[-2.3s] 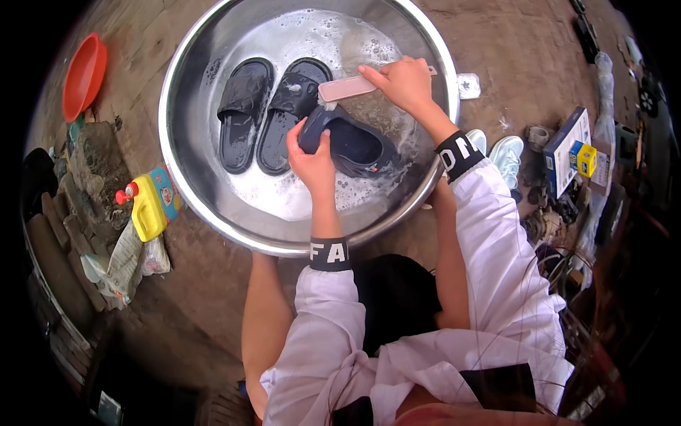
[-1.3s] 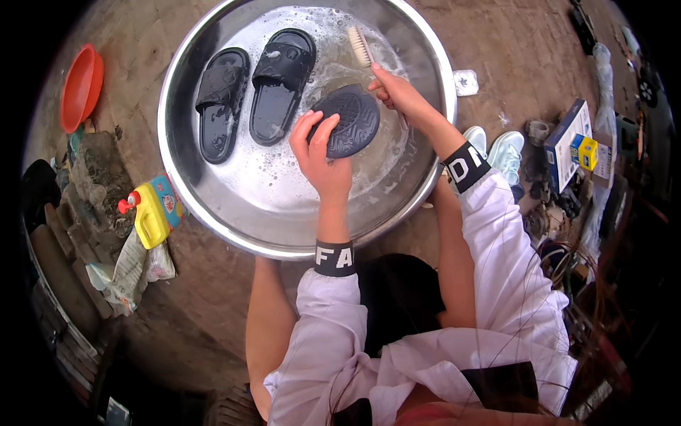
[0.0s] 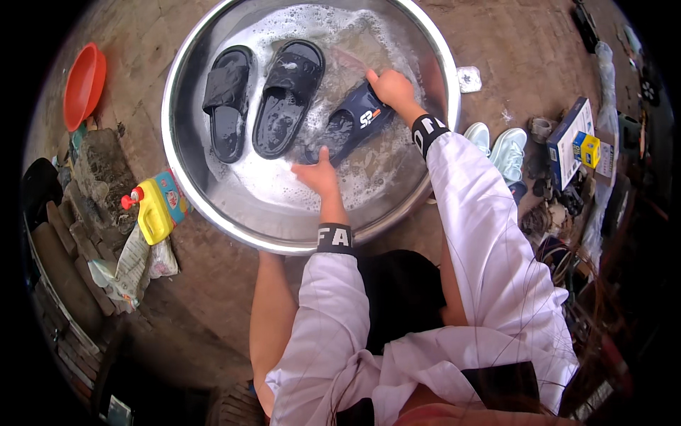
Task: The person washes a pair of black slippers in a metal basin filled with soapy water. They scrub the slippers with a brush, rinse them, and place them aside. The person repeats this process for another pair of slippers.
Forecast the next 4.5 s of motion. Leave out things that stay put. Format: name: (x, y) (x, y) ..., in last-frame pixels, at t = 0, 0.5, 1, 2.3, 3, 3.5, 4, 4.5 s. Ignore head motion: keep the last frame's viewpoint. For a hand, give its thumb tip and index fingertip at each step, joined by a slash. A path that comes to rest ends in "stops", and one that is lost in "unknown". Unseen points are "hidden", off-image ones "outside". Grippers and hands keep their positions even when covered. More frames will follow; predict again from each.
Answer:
navy slipper with white logo: (349, 122) (354, 128) (356, 109) (228, 72) (322, 35) (331, 40) (540, 97) (508, 253)
left hand: (323, 149)/(299, 161) (326, 151)/(313, 160) (322, 150)/(314, 151) (320, 119)/(338, 110) (312, 123)/(323, 117) (308, 106)/(334, 94) (514, 155)/(494, 105) (277, 170)/(257, 142)
right hand: (366, 72)/(382, 83) (371, 75)/(385, 83) (390, 49)/(390, 45) (336, 123)/(382, 35) (322, 96)/(363, 42) (358, 71)/(350, 43) (536, 159)/(537, 130) (500, 262)/(499, 256)

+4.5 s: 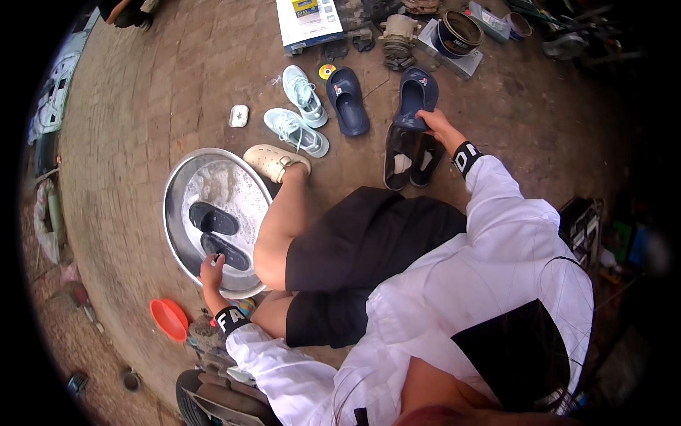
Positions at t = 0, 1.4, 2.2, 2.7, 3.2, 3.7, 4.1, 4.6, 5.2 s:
navy slipper with white logo: (416, 98) (382, 100) stops
pair of dark cloth shoes: (413, 155) (415, 150) (432, 152) (308, 134) (207, 187) (218, 200) (213, 208) stops
left hand: (222, 257)/(215, 257) (222, 276)/(224, 275) (226, 281)/(227, 280) (216, 265)/(213, 264) (215, 275)/(208, 277) (215, 274)/(207, 274) (230, 342)/(229, 334) (323, 331)/(316, 330) (276, 363)/(274, 362)
right hand: (411, 115)/(414, 110) (409, 167)/(429, 161) (440, 149)/(448, 152) (339, 109)/(346, 102) (202, 160)/(200, 157) (225, 175)/(221, 170) (354, 141)/(349, 137) (328, 209)/(325, 203) (303, 310)/(300, 309)

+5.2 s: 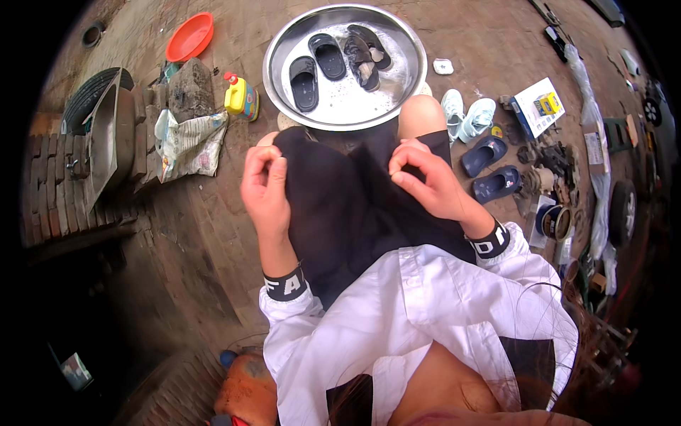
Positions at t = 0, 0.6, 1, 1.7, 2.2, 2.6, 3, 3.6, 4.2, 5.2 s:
pink scrub brush: hidden hidden hidden hidden hidden hidden hidden (359, 24) (361, 79) (357, 59)
black slide slipper: (327, 56) (327, 56) (327, 56) (327, 56) (329, 63) (326, 73) (324, 74) (332, 77) (319, 67) (334, 76)
pair of dark cloth shoes: (366, 55) (366, 55) (366, 55) (366, 55) (377, 66) (383, 61) (377, 52) stops
left hand: (281, 159)/(278, 155) (327, 107)/(319, 92) (317, 93)/(312, 82) (332, 96)/(329, 85) (342, 92)/(338, 74) (338, 105)/(336, 87) (338, 106)/(335, 87) (335, 105)/(338, 95) (333, 95)/(332, 80) (336, 94)/(319, 85)
right hand: (399, 173)/(400, 170) (389, 151)/(392, 143) (410, 140)/(411, 131) (368, 92)/(369, 88) (371, 86)/(370, 71) (365, 66)/(363, 56) (354, 56)/(354, 39) (359, 29)/(362, 30) (369, 90)/(370, 81) (360, 70)/(370, 61)

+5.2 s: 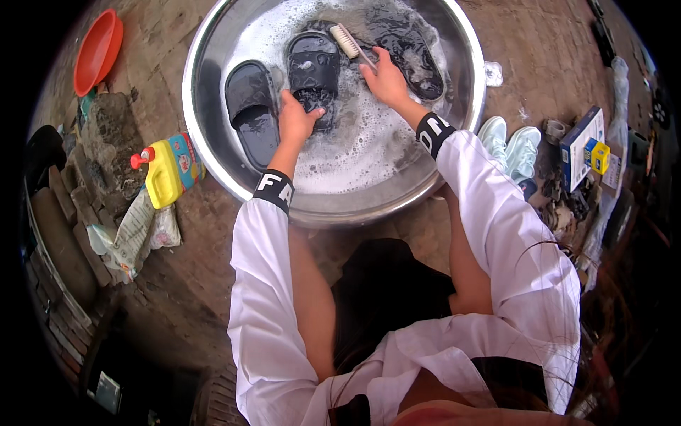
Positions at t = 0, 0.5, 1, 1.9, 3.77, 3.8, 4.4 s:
pink scrub brush: (353, 49) (344, 55) (343, 65) (339, 73) (383, 100) (379, 91) (389, 60)
black slide slipper: (314, 80) (317, 100) (311, 101) (325, 113) (335, 101) stops
left hand: (319, 110)/(291, 97) (316, 133)/(296, 126) (303, 89)/(310, 89) (348, 115)/(339, 112) (341, 101)/(337, 104) (342, 100)/(338, 104) (321, 92)/(332, 100)
right hand: (359, 71)/(375, 51) (319, 90)/(348, 67) (362, 85)/(365, 74) (351, 74)/(347, 67) (397, 113)/(393, 89) (394, 108)/(390, 83) (396, 79)/(398, 59)

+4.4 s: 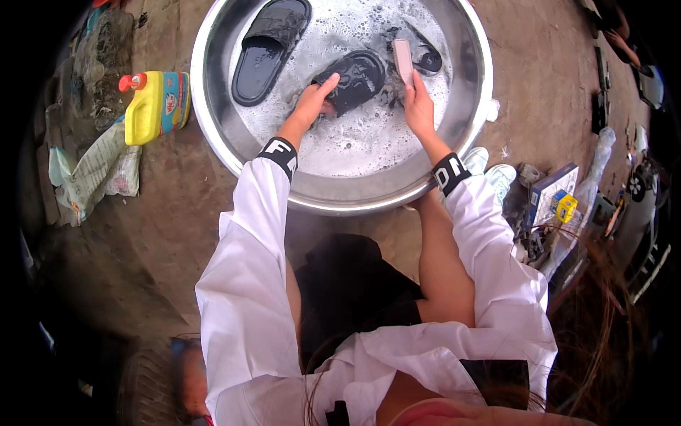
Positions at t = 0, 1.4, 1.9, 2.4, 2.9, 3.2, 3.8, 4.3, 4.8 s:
pink scrub brush: (405, 68) (368, 66) (431, 77) (480, 92) (483, 122) (486, 117) (484, 115) (486, 112) (494, 125)
black slide slipper: (346, 84) (320, 72) (299, 56) (297, 49) (300, 47) (300, 47) (307, 48) (302, 47) (315, 47)
left hand: (332, 76)/(336, 87) (332, 89)/(325, 76) (290, 92)/(269, 65) (291, 84)/(272, 57) (292, 82)/(271, 60) (289, 82)/(272, 56) (294, 84)/(276, 58) (286, 82)/(274, 62) (291, 82)/(279, 64)
right hand: (405, 87)/(413, 69) (377, 86)/(383, 61) (434, 104)/(433, 83) (481, 124)/(479, 106) (486, 137)/(486, 127) (489, 132)/(488, 123) (481, 126)/(480, 119) (483, 126)/(484, 126) (487, 134)/(489, 128)

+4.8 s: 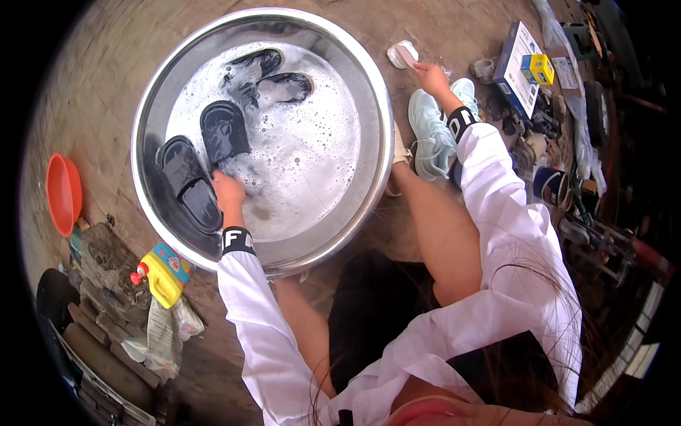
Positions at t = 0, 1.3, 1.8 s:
pink scrub brush: (410, 60) (293, 135) (267, 152)
black slide slipper: (227, 143) (206, 132) (229, 154)
left hand: (235, 182)/(217, 177) (230, 174)/(207, 171) (250, 183)/(235, 163)
right hand: (410, 72)/(409, 65) (329, 142)/(305, 134) (292, 155)/(273, 144)

